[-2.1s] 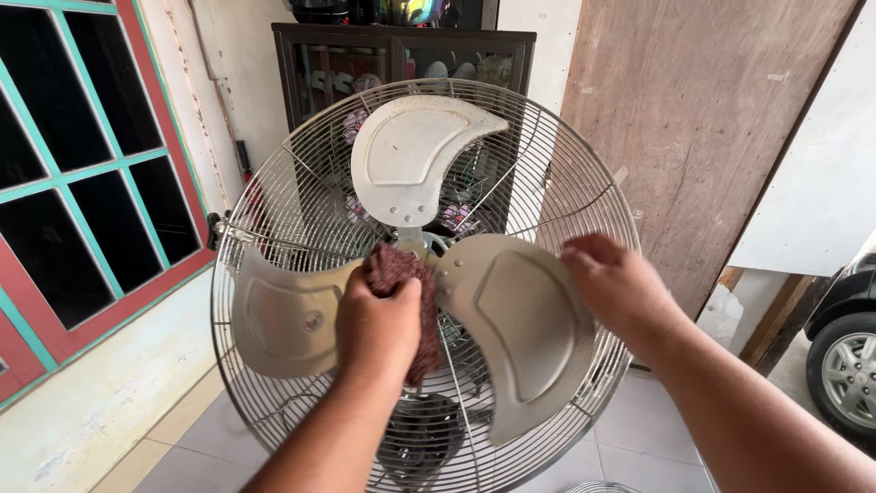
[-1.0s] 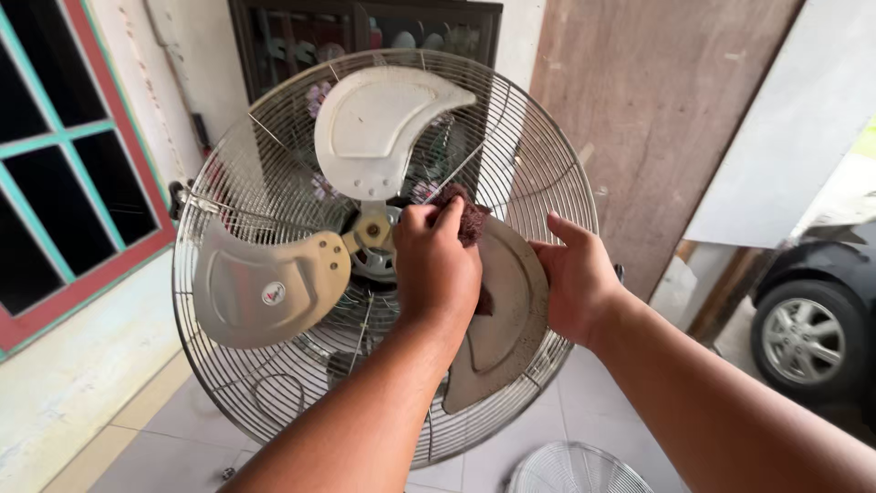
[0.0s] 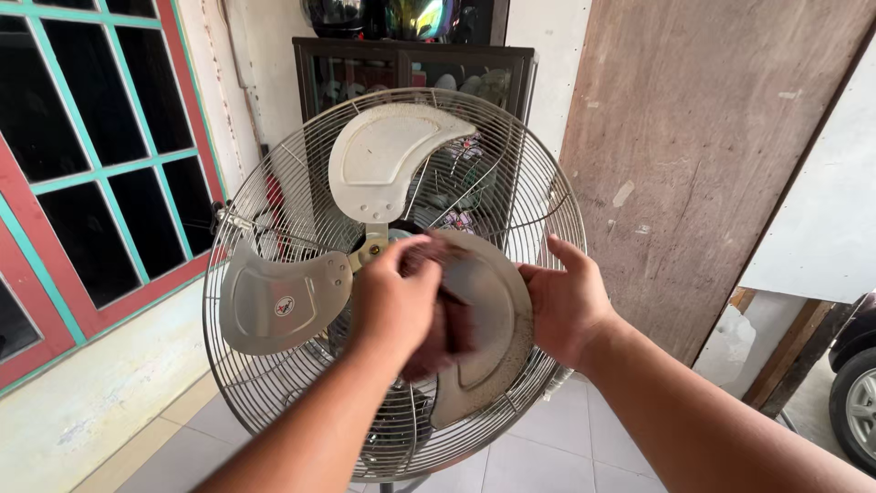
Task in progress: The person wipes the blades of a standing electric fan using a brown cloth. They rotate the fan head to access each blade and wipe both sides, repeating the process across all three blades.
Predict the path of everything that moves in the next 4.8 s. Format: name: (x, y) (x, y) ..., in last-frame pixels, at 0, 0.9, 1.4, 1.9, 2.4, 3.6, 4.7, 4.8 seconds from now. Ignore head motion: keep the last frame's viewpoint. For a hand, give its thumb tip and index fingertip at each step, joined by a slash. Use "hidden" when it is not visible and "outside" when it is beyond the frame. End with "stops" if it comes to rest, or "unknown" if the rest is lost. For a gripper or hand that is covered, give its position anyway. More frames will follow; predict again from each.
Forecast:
brown cloth: (441, 318) (504, 336) (414, 265) (493, 268) (493, 361) (436, 304) (516, 271) (522, 287)
left hand: (430, 267)/(425, 244) (505, 342)/(515, 306) (414, 256)/(395, 226) (499, 306)/(505, 268) (491, 386)/(509, 364) (431, 310)/(431, 285) (500, 293)/(511, 263) (508, 314)/(519, 284)
right hand: (553, 237)/(490, 269) (548, 238)/(488, 268) (537, 241)/(487, 266) (540, 237)/(490, 262) (505, 279)/(483, 283) (514, 265)/(489, 273) (528, 250)/(495, 264) (534, 246)/(499, 262)

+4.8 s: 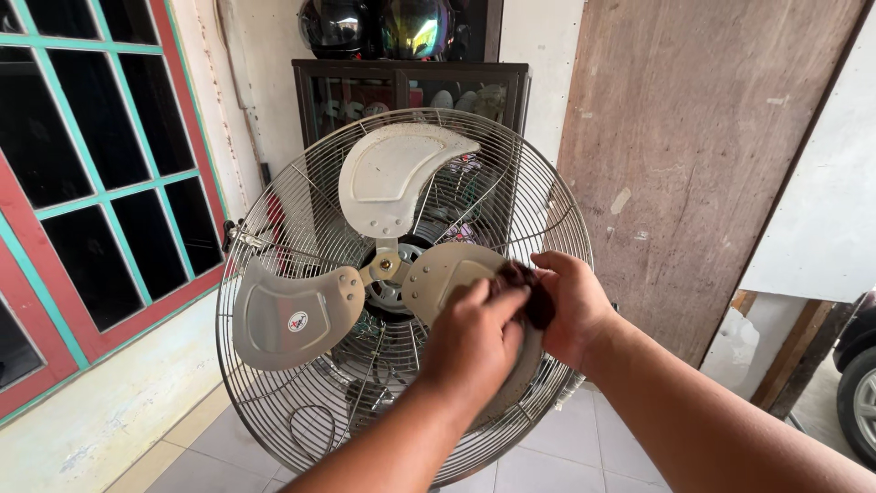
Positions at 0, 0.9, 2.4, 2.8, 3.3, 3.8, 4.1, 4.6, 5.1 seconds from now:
brown cloth: (527, 294) (455, 431) (457, 300) (408, 383) (411, 329) (411, 326) (440, 303) (387, 360) (411, 338)
left hand: (514, 321)/(524, 291) (434, 438)/(451, 431) (449, 303)/(452, 267) (402, 345)/(398, 313) (390, 285)/(396, 259) (364, 269)/(375, 257) (370, 309)/(370, 276) (355, 254)/(389, 265) (354, 302)/(323, 239)
right hand: (537, 254)/(503, 271) (512, 273)/(492, 287) (517, 263)/(502, 273) (512, 268)/(509, 265) (439, 274)/(430, 274) (480, 228)/(464, 235) (480, 185)/(459, 190) (449, 243)/(445, 250) (441, 298)/(443, 295)

